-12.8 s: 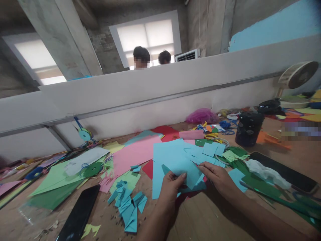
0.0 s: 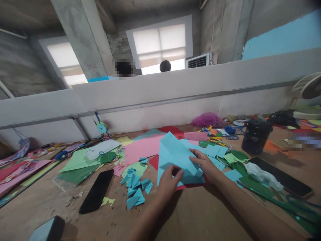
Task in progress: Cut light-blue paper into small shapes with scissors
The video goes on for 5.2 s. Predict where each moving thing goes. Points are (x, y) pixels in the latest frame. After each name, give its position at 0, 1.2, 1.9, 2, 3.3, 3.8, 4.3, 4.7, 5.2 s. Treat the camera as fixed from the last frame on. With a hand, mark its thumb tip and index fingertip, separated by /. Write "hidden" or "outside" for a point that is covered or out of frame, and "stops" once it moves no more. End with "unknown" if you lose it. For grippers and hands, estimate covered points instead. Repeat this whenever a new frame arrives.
long light-blue paper offcut: (180, 155) (169, 161) (170, 160) (170, 160) (166, 160) (168, 160) (167, 159) (168, 158) (179, 151)
left hand: (184, 172)/(184, 173) (173, 162)/(176, 160) (180, 167)/(183, 169) (181, 168)/(183, 169) (178, 164)/(178, 164) (178, 164)/(179, 173) (179, 162)/(179, 172) (178, 164)/(177, 172) (177, 161)/(177, 169)
right hand: (189, 156)/(187, 151) (188, 173)/(181, 168) (185, 164)/(189, 166) (185, 164)/(189, 166) (186, 161)/(189, 166) (183, 164)/(186, 167) (187, 159)/(190, 164) (189, 156)/(191, 158) (187, 162)/(190, 165)

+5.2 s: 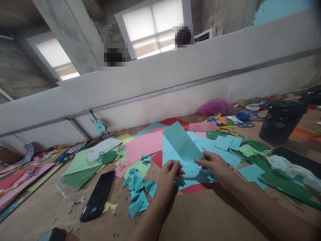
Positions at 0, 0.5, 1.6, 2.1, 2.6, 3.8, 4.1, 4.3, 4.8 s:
long light-blue paper offcut: (185, 147) (190, 161) (198, 165) (199, 168) (199, 168) (199, 164) (196, 159) (189, 156) (198, 159)
left hand: (182, 161)/(183, 168) (184, 165)/(188, 173) (186, 169)/(187, 181) (184, 168)/(187, 181) (184, 165)/(188, 179) (189, 166)/(188, 179) (184, 164)/(183, 177) (178, 161)/(180, 173) (183, 163)/(187, 176)
right hand: (194, 160)/(199, 163) (192, 164)/(196, 167) (194, 165)/(192, 163) (196, 164)/(194, 164) (195, 164)/(193, 165) (195, 160)/(190, 159) (199, 157)/(194, 159) (195, 164)/(188, 163) (193, 160)/(192, 164)

